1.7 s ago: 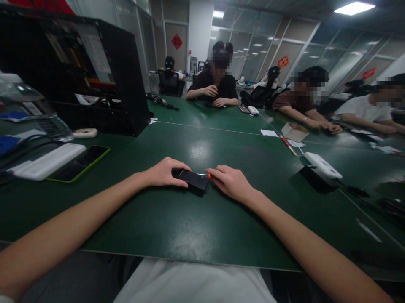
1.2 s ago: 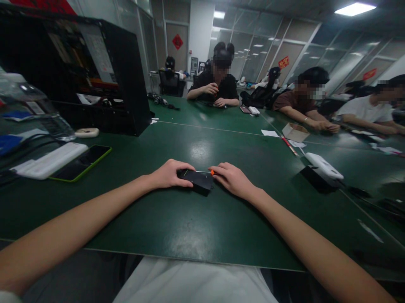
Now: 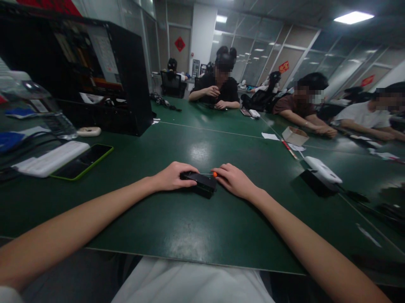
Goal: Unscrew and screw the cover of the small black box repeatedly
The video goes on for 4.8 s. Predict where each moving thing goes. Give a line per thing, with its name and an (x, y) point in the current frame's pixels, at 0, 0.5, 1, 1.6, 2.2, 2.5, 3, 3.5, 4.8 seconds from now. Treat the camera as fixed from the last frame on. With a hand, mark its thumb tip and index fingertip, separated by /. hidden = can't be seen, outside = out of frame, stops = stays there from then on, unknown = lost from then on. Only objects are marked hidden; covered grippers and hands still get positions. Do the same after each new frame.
small black box with green circuit board: (199, 187) (201, 185) (196, 181) (193, 181) (195, 183) (224, 187) (372, 212) (349, 215) (352, 218)
flat black box cover: (199, 178) (201, 175) (197, 161) (194, 163) (194, 166) (195, 166) (204, 175) (210, 182) (356, 209)
left hand: (197, 184)/(200, 176) (196, 175)/(200, 175) (193, 159)/(194, 163) (193, 159)/(194, 163) (193, 160)/(195, 163) (192, 158)/(195, 161) (201, 167)/(202, 169) (205, 177)/(207, 177) (207, 191)/(213, 190)
right hand: (216, 177)/(211, 172) (221, 175)/(218, 171) (202, 183)/(201, 170) (196, 193)/(189, 177) (198, 195)/(190, 179) (230, 194)/(218, 180) (371, 214)/(367, 199) (341, 196)/(340, 185) (362, 215)/(366, 218)

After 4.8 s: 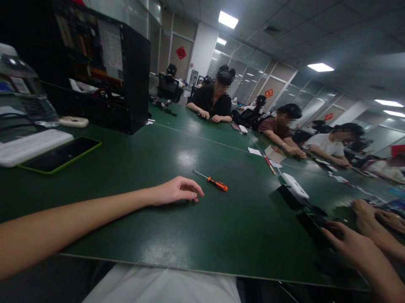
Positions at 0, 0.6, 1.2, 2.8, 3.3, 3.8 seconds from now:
right hand: (322, 226)/(325, 229) (319, 218)/(320, 221) (315, 220)/(316, 221) unknown

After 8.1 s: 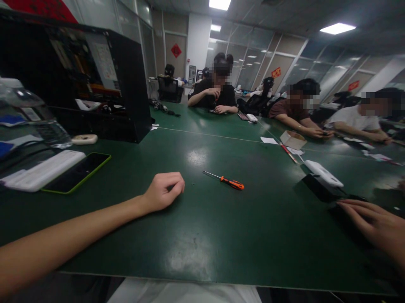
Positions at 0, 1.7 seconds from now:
right hand: (344, 210)/(337, 207) (314, 182)/(322, 186)

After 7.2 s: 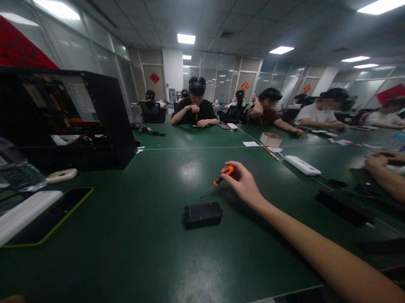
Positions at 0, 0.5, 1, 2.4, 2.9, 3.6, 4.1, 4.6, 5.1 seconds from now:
orange and black screwdriver: (219, 179) (232, 179) (224, 179) (216, 175) (216, 176) (218, 177) (216, 181) stops
right hand: (223, 175)/(224, 165) (239, 172)/(243, 155) (227, 175)/(227, 154) (217, 186)/(217, 151) (215, 188)/(219, 156) (215, 189)/(221, 154) (214, 192)/(219, 160) (214, 189)/(222, 156) (213, 193)/(226, 157)

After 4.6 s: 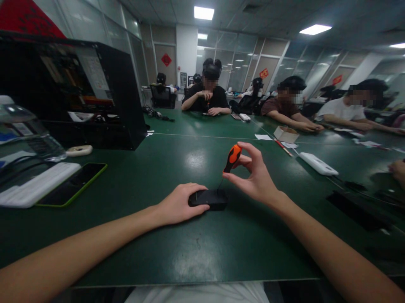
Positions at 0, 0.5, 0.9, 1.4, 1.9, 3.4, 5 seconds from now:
orange and black screwdriver: (229, 166) (229, 168) (224, 174) (220, 183) (214, 202) (221, 175) (225, 178)
left hand: (208, 207)/(210, 194) (208, 207)/(210, 194) (208, 207)/(210, 194) (208, 208)/(210, 194) (207, 207)/(213, 192) (209, 208)/(212, 192) (207, 267)/(185, 273)
right hand: (224, 177)/(236, 144) (223, 180)/(241, 144) (219, 186)/(235, 149) (219, 196)/(231, 163) (215, 206)/(210, 196) (218, 183)/(216, 173) (221, 191)/(238, 154)

